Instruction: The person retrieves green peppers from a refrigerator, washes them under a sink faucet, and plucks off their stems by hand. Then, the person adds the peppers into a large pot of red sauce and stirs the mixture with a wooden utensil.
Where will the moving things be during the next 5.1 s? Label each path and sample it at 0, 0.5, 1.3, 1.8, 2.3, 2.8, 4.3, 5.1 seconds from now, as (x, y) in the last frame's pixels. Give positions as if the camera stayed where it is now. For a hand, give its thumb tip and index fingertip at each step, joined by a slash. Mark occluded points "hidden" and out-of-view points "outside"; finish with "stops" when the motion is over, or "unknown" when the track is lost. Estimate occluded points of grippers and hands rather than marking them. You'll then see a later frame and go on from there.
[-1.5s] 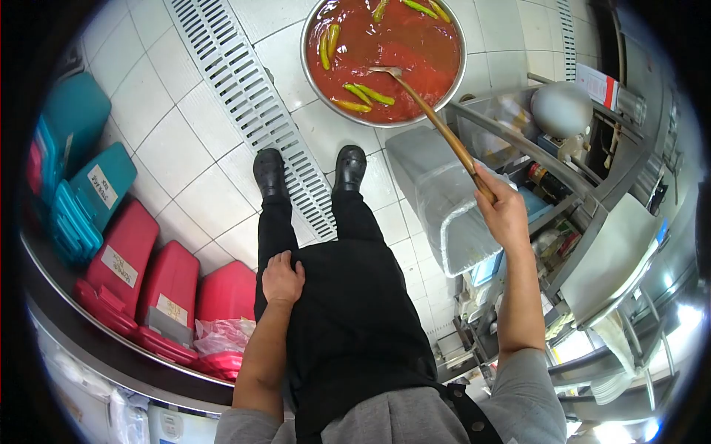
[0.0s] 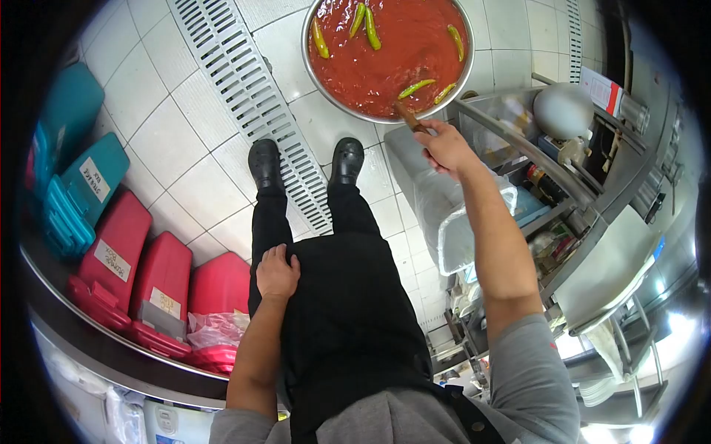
long wooden-handled spatula: (412, 121) (394, 105) (458, 122) (438, 120) (448, 52) (432, 117) (414, 113) (439, 106)
right hand: (415, 139)/(414, 131) (399, 124)/(394, 113) (474, 213)/(474, 184) (464, 180)/(469, 153) (457, 69)/(449, 54) (440, 140)/(438, 120) (411, 130)/(412, 116) (437, 150)/(443, 130)

